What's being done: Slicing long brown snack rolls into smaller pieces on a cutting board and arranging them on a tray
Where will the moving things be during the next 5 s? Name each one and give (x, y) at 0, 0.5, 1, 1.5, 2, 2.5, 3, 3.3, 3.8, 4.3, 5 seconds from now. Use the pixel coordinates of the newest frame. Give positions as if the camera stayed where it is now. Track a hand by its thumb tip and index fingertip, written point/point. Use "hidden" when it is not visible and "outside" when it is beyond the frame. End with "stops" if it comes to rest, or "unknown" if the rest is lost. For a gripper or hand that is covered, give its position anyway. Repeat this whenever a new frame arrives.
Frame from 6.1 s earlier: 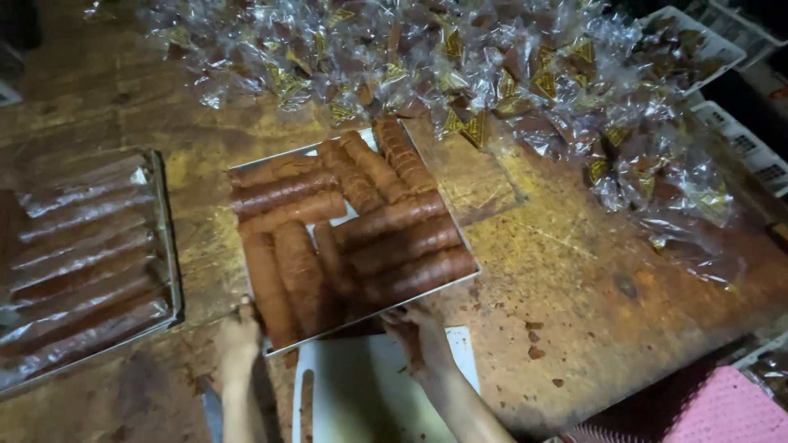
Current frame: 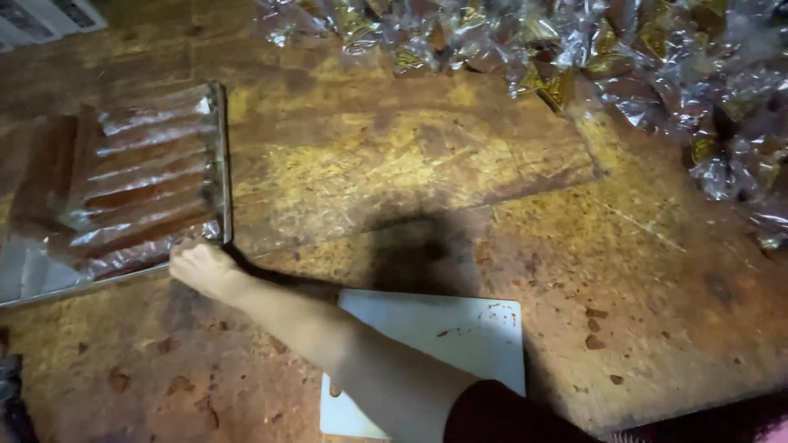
metal tray of wrapped rolls: (113, 191) (183, 194) (363, 178) (362, 149) stops
white-handled knife: hidden hidden outside (306, 369) (263, 375) (250, 360) (249, 364) (249, 359) (251, 358) (252, 366) (257, 375)
pair of wrapped brown rolls: (148, 244) (242, 215) (415, 240) (408, 212) (410, 213) (403, 212) (433, 186) (529, 196) (537, 201) stops
long wrapped brown roll: (145, 217) (231, 190) (413, 219) (402, 200) (395, 198) (376, 187) (376, 187) (376, 187) (395, 172) (415, 170) (489, 377)
long wrapped brown roll: (145, 191) (221, 169) (405, 188) (404, 164) (404, 162) (435, 149) stops
short brown snack roll: (47, 240) (146, 249) (309, 237) (305, 200) (309, 200) (316, 199) stops
right hand: (176, 252)/(183, 261) (303, 231)/(299, 219) (452, 258)/(463, 242) (461, 234)/(445, 227) (456, 229)/(461, 223) (432, 224)/(418, 181) (446, 221)/(481, 188) (507, 216)/(565, 190) (419, 196)/(403, 157) (420, 198)/(420, 145) (486, 349)/(459, 298)

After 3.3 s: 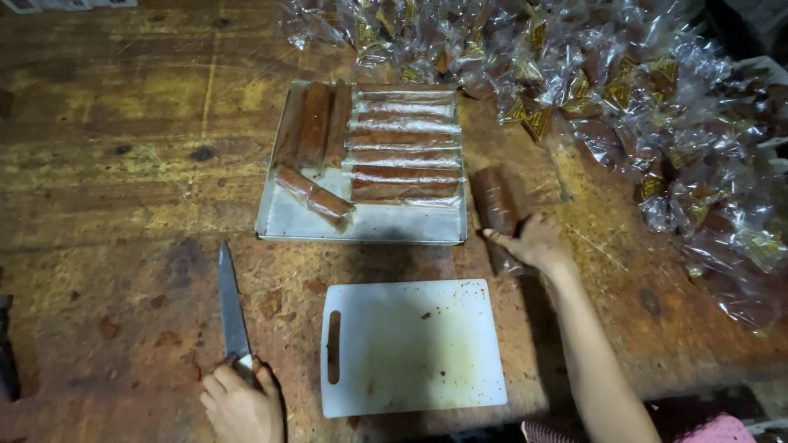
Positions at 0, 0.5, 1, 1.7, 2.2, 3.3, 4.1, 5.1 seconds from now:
long wrapped brown roll: (404, 191) (400, 178) (417, 176) (446, 337) (469, 322) (461, 356) (462, 379) (516, 307)
left hand: (259, 365)/(232, 374) (258, 364)/(235, 382) (266, 360)/(235, 377) (431, 359)/(423, 359) (411, 322)/(426, 294) (415, 370)/(429, 313) (417, 410)/(410, 368) (468, 344)/(455, 344)
right hand: (483, 232)/(534, 217) (409, 206)/(400, 170) (411, 207)/(415, 162) (453, 347)/(434, 300) (437, 370)/(434, 314) (479, 364)/(459, 332) (475, 395)/(471, 353) (484, 347)/(503, 325)

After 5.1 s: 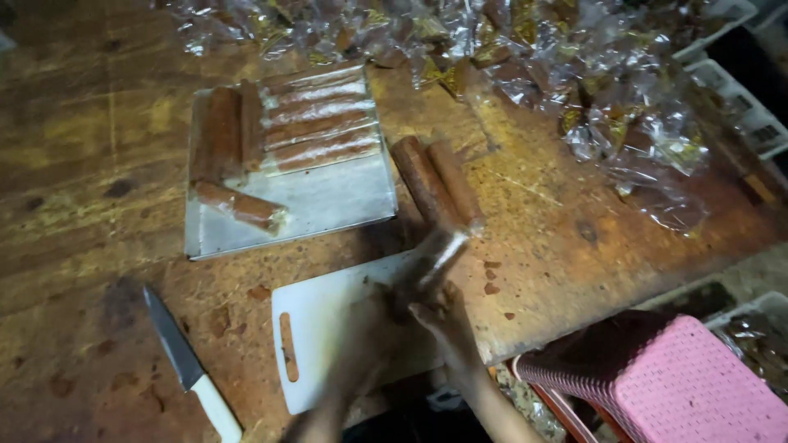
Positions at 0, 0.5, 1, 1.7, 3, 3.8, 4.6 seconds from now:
long wrapped brown roll: (428, 265) (555, 191) (483, 181) (472, 176) stops
long wrapped brown roll: (323, 148) (323, 148) (323, 148) (307, 156) (448, 180) stops
short brown snack roll: (239, 206) (239, 206) (239, 206) (239, 206) (215, 194) (369, 321) (361, 291)
clear plastic wrapper: hidden hidden hidden (232, 204) (201, 191) (356, 346) (255, 377)
left hand: (405, 309)/(395, 312) (438, 324)/(406, 283) (317, 364)/(294, 339) (270, 395)/(280, 378) (266, 407)/(266, 390) (345, 353)/(351, 330) (197, 425)/(197, 409)
right hand: (415, 308)/(434, 283) (534, 197)/(575, 158) (460, 152)/(486, 139) (325, 188)/(331, 141) (217, 225)/(218, 200) (357, 331)/(373, 287) (366, 298)/(364, 264)

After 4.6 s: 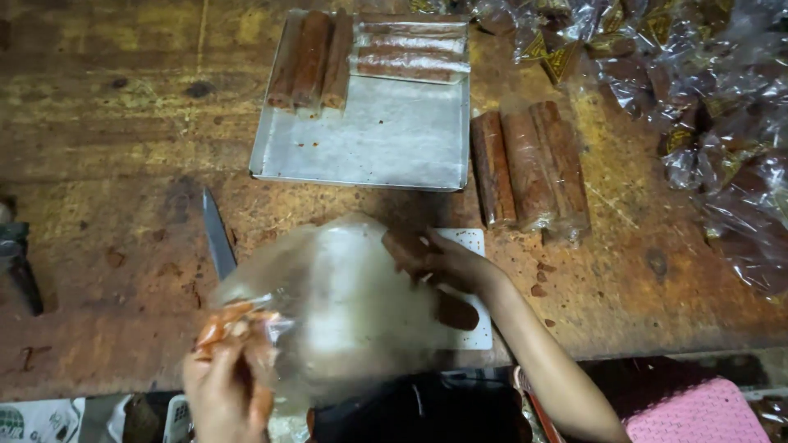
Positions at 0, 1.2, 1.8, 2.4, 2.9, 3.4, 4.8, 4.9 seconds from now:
white-handled knife: (222, 252) (222, 252) (222, 252) (222, 252) (221, 284) (338, 280) (340, 318) (337, 338)
short brown snack roll: (409, 252) (431, 278) (387, 227) (365, 281) (365, 280) (360, 290) stops
clear plastic wrapper: (308, 302) hidden (237, 442) stops
right hand: (417, 260)/(419, 228) (438, 272)/(425, 261) (388, 249)/(385, 217) (378, 305)/(360, 280) (362, 304)/(358, 273) (363, 308)/(363, 292) (359, 308)/(364, 287) (360, 306)/(368, 286)

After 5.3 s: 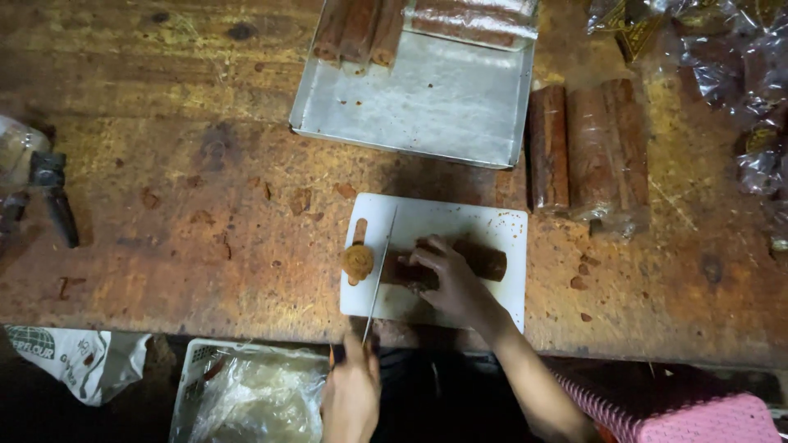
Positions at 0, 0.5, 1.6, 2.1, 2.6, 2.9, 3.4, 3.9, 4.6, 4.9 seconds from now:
white-handled knife: (377, 289) (407, 241) (396, 269) (421, 245) (413, 268) (397, 312) (393, 306) (385, 280) (436, 277) (452, 255)
brown snack roll half: (481, 261) (481, 261) (481, 261) (481, 261) (481, 261) (481, 261) (474, 268) (485, 273) (456, 276) (454, 275)
left hand: (371, 355)/(359, 356) (395, 306)/(379, 264) (394, 325)/(384, 324) (412, 294)/(403, 291) (411, 331)/(388, 293) (385, 360)/(373, 355) (384, 362)/(372, 366) (381, 338)/(372, 338) (426, 316)/(429, 310) (438, 299)/(428, 296)
right hand: (428, 292)/(413, 270) (438, 289)/(420, 270) (429, 297)/(418, 263) (446, 289)/(423, 264) (423, 292)/(427, 268) (418, 282)/(422, 265) (452, 288)/(457, 255) (506, 292)/(489, 257) (477, 299)/(456, 275) (491, 302)/(464, 282)

